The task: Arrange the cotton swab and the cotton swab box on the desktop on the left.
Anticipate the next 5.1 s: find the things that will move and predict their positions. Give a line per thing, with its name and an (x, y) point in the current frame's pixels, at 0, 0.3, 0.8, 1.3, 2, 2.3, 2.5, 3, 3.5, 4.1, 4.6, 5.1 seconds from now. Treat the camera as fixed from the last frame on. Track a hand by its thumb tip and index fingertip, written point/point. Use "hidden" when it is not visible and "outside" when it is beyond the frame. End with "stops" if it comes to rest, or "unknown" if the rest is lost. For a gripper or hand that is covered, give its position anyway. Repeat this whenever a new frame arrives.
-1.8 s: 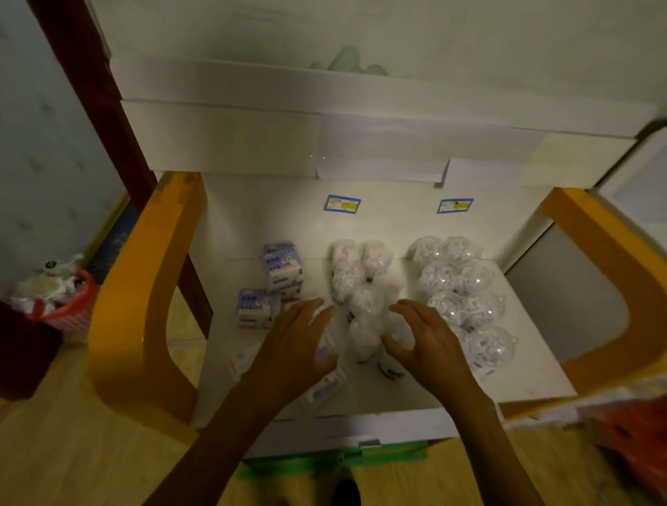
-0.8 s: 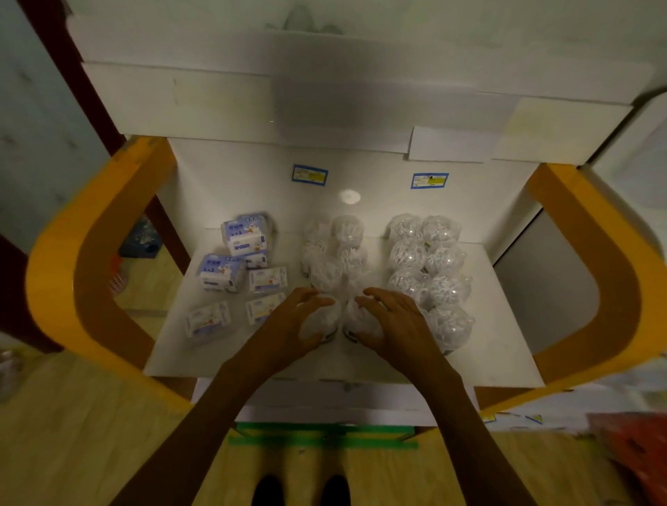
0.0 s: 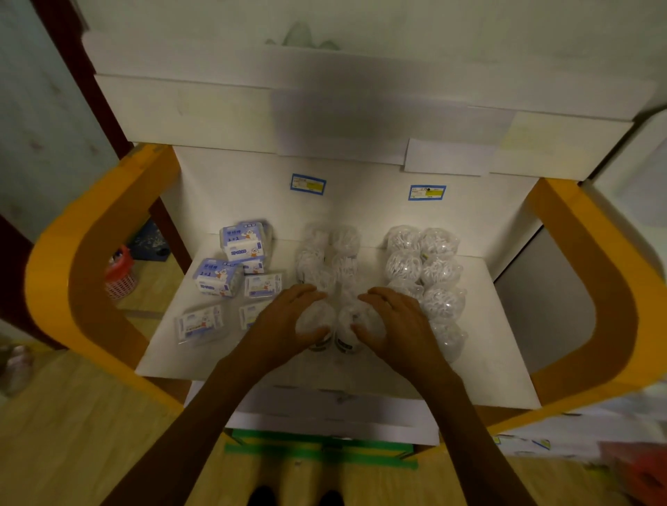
small round cotton swab pack: (353, 289) (354, 286) (350, 286) (349, 293) (349, 293) (349, 293) (349, 293) (349, 293) (349, 293) (349, 293) (348, 284) (339, 280)
small round cotton swab pack: (344, 267) (344, 267) (344, 267) (351, 262) (348, 268) (348, 268) (348, 268) (349, 258) (348, 255) stops
left hand: (329, 329)/(324, 292) (328, 284)/(326, 262) (316, 279)/(313, 260) (317, 259)/(314, 242) (322, 236)/(316, 219) (321, 236)/(316, 217) (322, 241)/(313, 224) (316, 250)/(313, 235) (316, 254)/(313, 234) (316, 262)/(312, 241) (314, 287)/(310, 260) (315, 284)/(310, 257)
right hand: (355, 324)/(363, 298) (357, 294)/(357, 274) (352, 281)/(354, 262) (343, 261)/(348, 245) (346, 241)/(347, 226) (345, 240)/(347, 224) (348, 240)/(352, 220) (343, 255)/(348, 241) (343, 264)/(347, 241) (349, 269)/(351, 247) (342, 284)/(347, 266) (343, 284)/(352, 265)

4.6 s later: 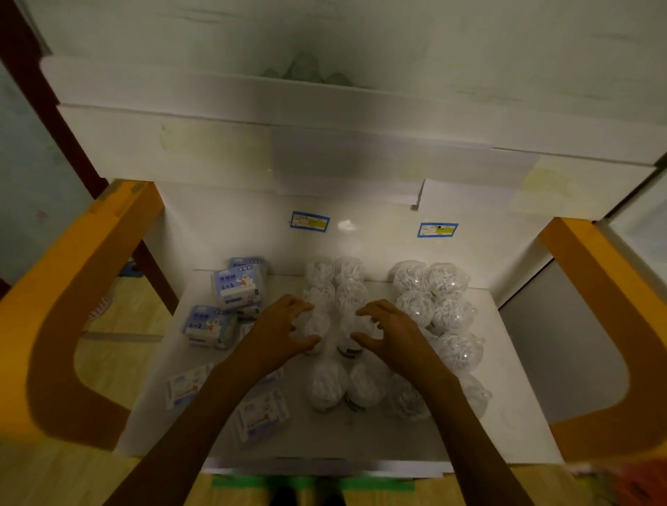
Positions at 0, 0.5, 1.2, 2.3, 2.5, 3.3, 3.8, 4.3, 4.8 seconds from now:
small round cotton swab pack: (326, 384) (326, 384) (309, 366) (315, 371) stops
small round cotton swab pack: (366, 384) (366, 384) (359, 369) (328, 366) (321, 365) stops
blue cotton swab box: (238, 287) (238, 287) (238, 287) (242, 284) (267, 276) (274, 269) (265, 275) stops
blue cotton swab box: (247, 265) (247, 265) (247, 265) (247, 265) (247, 265) (244, 271) (233, 269) (227, 269) (227, 269)
blue cotton swab box: (248, 310) (248, 310) (248, 310) (241, 301) (240, 299) (240, 295) (237, 292) (223, 297) (223, 297)
left hand: (320, 339)/(314, 306) (326, 345)/(315, 306) (322, 381)/(314, 343) (232, 308)/(220, 269) (246, 307)/(233, 269) (250, 307)/(235, 265) (248, 301)/(239, 271) (232, 323)/(221, 293) (211, 346)/(198, 315)
right hand: (351, 336)/(356, 313) (355, 341)/(363, 316) (352, 381)/(356, 344) (239, 306)/(244, 261) (257, 293)/(266, 257) (270, 279)/(277, 247) (259, 287)/(271, 259) (251, 315)/(251, 289) (246, 329)/(248, 302)

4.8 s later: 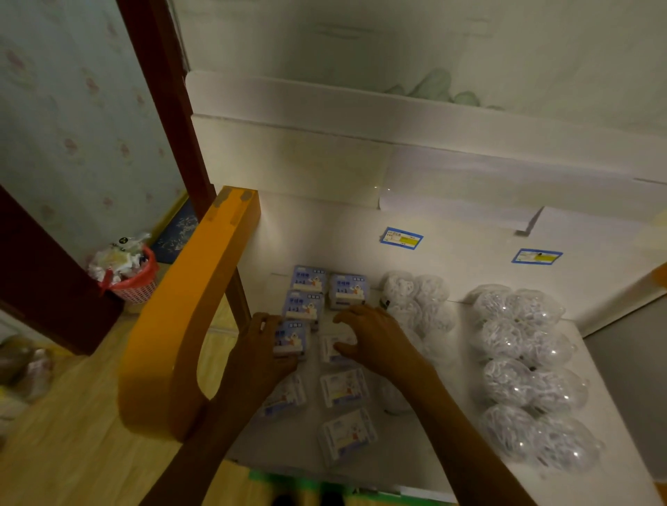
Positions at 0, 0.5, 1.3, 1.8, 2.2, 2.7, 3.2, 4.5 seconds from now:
blue cotton swab box: (290, 339) (336, 306) (342, 310) stops
flat clear cotton swab box: (283, 396) (283, 396) (283, 396) (283, 396) (290, 391) (298, 342) stops
left hand: (297, 355)/(284, 323) (348, 325)/(329, 288) (331, 329)/(325, 295) (300, 326)/(302, 299) (303, 411)/(295, 368) (287, 357)/(303, 334) (296, 354)/(300, 324) (320, 319)/(302, 286)
right hand: (334, 343)/(333, 314) (368, 314)/(370, 295) (348, 324)/(352, 294) (345, 323)/(347, 294) (339, 356)/(332, 331) (337, 362)/(335, 347) (334, 355)/(337, 325) (336, 323)/(353, 281)

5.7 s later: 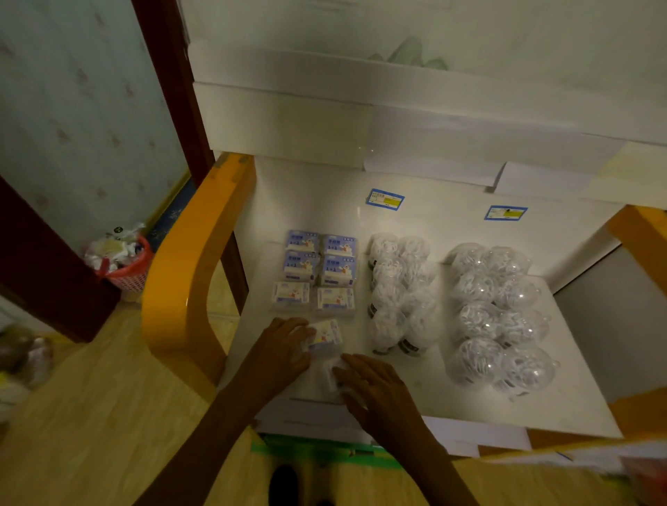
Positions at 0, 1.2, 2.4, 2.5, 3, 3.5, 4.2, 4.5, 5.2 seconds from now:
flat clear cotton swab box: (322, 337) (295, 323) (294, 322) stops
flat clear cotton swab box: (338, 377) (329, 324) (332, 325) stops
left hand: (309, 353)/(313, 335) (299, 335)/(304, 306) (305, 337)/(297, 304) (306, 338)/(296, 303) (332, 334)/(323, 296) (491, 313)/(481, 273) (493, 259)/(485, 250) (492, 259)/(485, 252) (498, 292)/(496, 270)
right hand: (343, 398)/(334, 369) (329, 335)/(330, 301) (322, 343)/(338, 306) (322, 343)/(339, 304) (351, 350)/(359, 317) (544, 330)/(550, 305) (510, 263)/(505, 250) (510, 269)/(505, 255) (523, 296)/(517, 271)

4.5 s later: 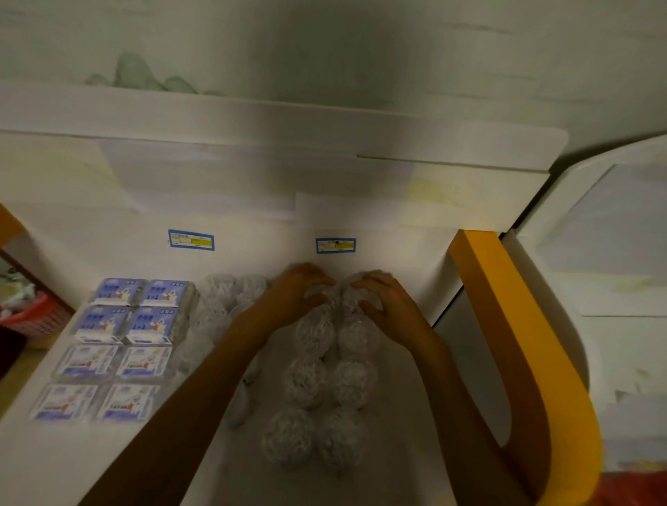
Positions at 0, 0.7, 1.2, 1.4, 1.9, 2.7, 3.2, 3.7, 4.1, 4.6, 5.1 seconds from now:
large round cotton swab pack: (305, 381) (305, 381) (305, 381) (305, 381) (305, 381) (305, 381) (305, 381) (307, 384) (322, 381) stops
large round cotton swab pack: (354, 383) (354, 383) (354, 383) (354, 383) (354, 383) (354, 383) (354, 383) (362, 385) (371, 384) stops
large round cotton swab pack: (288, 436) (288, 436) (288, 436) (288, 436) (288, 436) (288, 436) (288, 436) (288, 436) (288, 436) (289, 435) (323, 434)
large round cotton swab pack: (343, 438) (343, 438) (343, 438) (343, 438) (343, 438) (343, 438) (343, 438) (343, 438) (343, 438) (343, 442) (378, 441)
left hand: (329, 299)/(331, 288) (327, 341)/(331, 312) (321, 338)/(328, 312) (321, 336)/(327, 313) (317, 341)/(318, 312) (316, 341)/(320, 310) (322, 342)/(321, 309) (316, 398)/(323, 361) (328, 391)/(335, 356) (301, 470)/(307, 411) (329, 475)/(330, 409)
right hand: (360, 306)/(358, 288) (356, 343)/(355, 311) (359, 343)/(356, 311) (357, 344)/(354, 316) (360, 345)/(361, 319) (361, 347)/(362, 318) (365, 344)/(367, 317) (353, 398)/(353, 361) (364, 396)/(362, 361) (331, 470)/(336, 418) (368, 465)/(371, 412)

